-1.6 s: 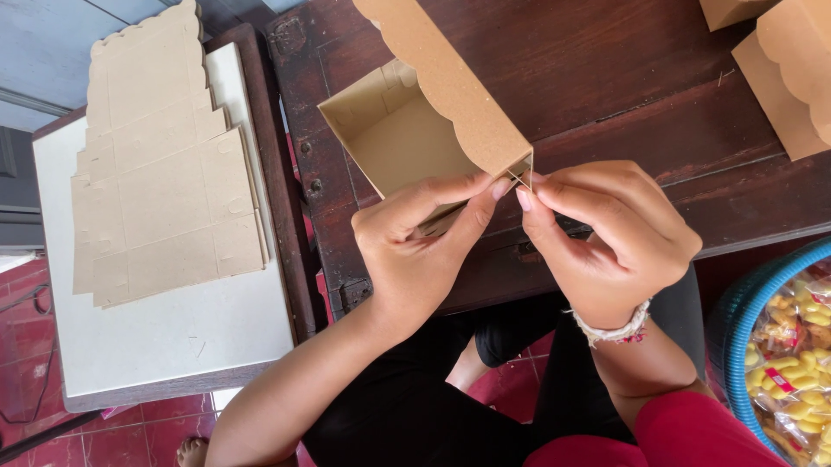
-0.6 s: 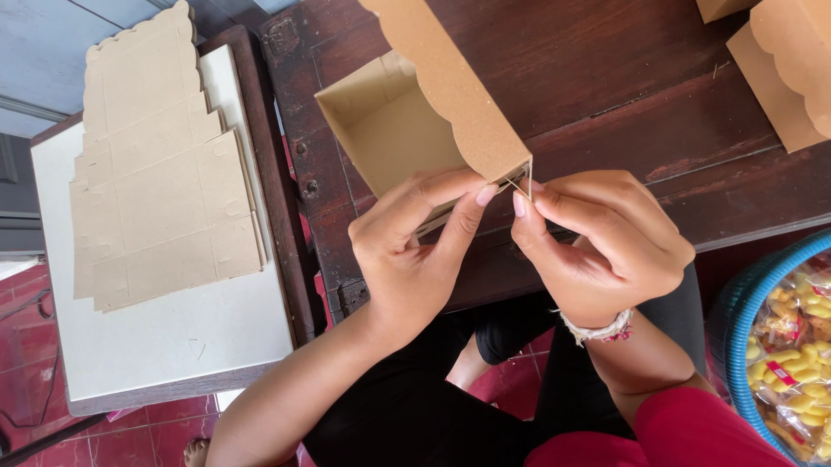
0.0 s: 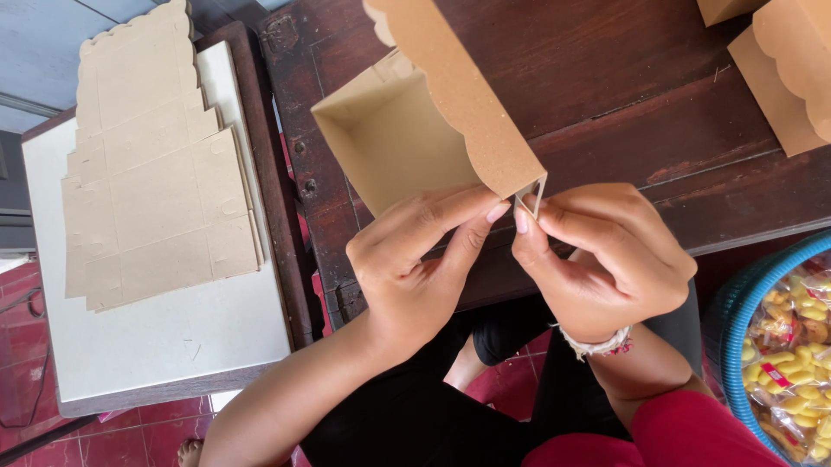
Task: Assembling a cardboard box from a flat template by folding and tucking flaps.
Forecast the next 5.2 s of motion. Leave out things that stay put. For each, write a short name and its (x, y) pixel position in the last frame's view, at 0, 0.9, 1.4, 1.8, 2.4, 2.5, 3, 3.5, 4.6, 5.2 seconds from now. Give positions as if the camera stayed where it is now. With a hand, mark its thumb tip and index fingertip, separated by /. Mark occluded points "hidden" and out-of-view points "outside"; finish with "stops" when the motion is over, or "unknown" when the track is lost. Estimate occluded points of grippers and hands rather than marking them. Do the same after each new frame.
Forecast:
brown cardboard box with scalloped lid: (426, 127) (421, 145) (420, 159) (408, 163) (401, 155) (399, 152) (392, 137) (439, 141) (462, 166) (464, 181)
left hand: (493, 207)/(501, 198) (492, 241)/(482, 220) (497, 251)/(490, 239) (485, 221)/(479, 200) (495, 216)/(486, 201) (491, 217)/(479, 199) (462, 194)/(437, 197) (348, 126)/(296, 78) (355, 143)/(364, 120) (363, 177)/(376, 152)
right hand: (525, 200)/(537, 218) (521, 214)/(540, 230) (507, 227)/(524, 243) (511, 200)/(517, 204) (509, 197)/(517, 204) (498, 198)/(505, 205) (486, 175)/(497, 145) (564, 117)/(582, 85) (565, 116)/(559, 91) (579, 192)/(547, 129)

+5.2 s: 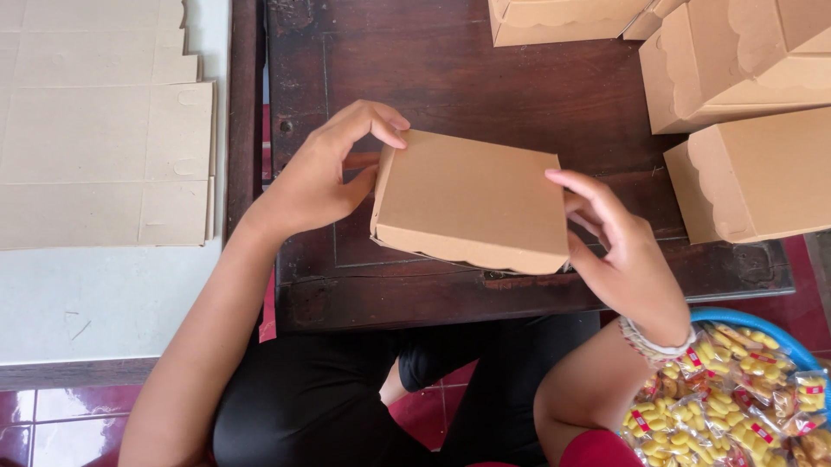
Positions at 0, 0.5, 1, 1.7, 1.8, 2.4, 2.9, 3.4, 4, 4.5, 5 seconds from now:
brown cardboard box with scalloped lid: (470, 201) (468, 197) (472, 175) (464, 171) (463, 170) (466, 170) (469, 170) (476, 149) (489, 143) (485, 142) (479, 134)
left hand: (370, 172)/(401, 151) (369, 218)/(432, 162) (377, 213)/(420, 136) (385, 208)/(413, 168) (382, 207)/(413, 169) (380, 215)/(417, 167) (393, 221)/(418, 168) (396, 202)/(428, 154) (439, 203)/(442, 138) (426, 185)/(434, 139) (470, 197)/(444, 153)
right hand: (563, 234)/(550, 175) (540, 263)/(541, 176) (540, 231)/(553, 156) (540, 227)/(545, 156) (539, 226)/(544, 156) (537, 225)/(543, 155) (537, 219)/(546, 151) (543, 204)/(558, 136) (553, 197)/(565, 132) (553, 199)/(564, 131) (543, 193)/(556, 168)

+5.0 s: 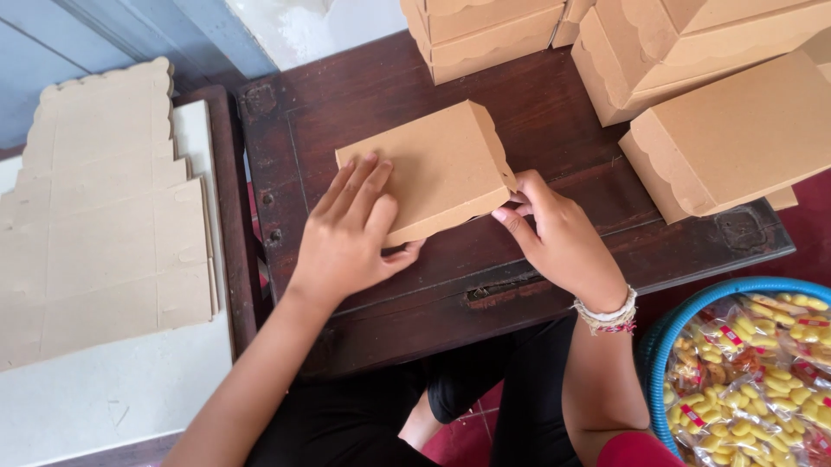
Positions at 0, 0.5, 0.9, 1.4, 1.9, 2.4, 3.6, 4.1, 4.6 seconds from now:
brown cardboard box with scalloped lid: (423, 173) (422, 168) (423, 165) (417, 161) (415, 160) (412, 161) (478, 149) (656, 141) outside
left hand: (426, 231)/(392, 197) (440, 222)/(431, 166) (442, 218)/(447, 170) (441, 215)/(445, 171) (373, 186)/(328, 127) (371, 186)/(323, 133) (399, 236)/(360, 156) (355, 209)/(381, 166) (362, 200)/(389, 180)
right hand: (496, 211)/(504, 186) (486, 212)/(502, 191) (494, 209)/(501, 178) (494, 208)/(473, 175) (469, 213)/(474, 154) (459, 222)/(475, 142) (525, 217)/(585, 130) (634, 259)/(780, 239) outside

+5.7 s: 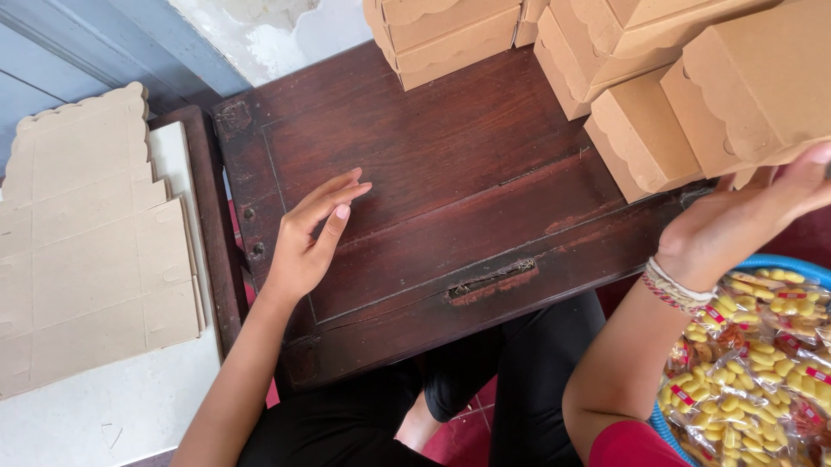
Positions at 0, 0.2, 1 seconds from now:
brown cardboard box with scalloped lid: (760, 88) (761, 87) (736, 84)
right hand: (813, 158)/outside (714, 141)/outside (690, 149)/(761, 135)

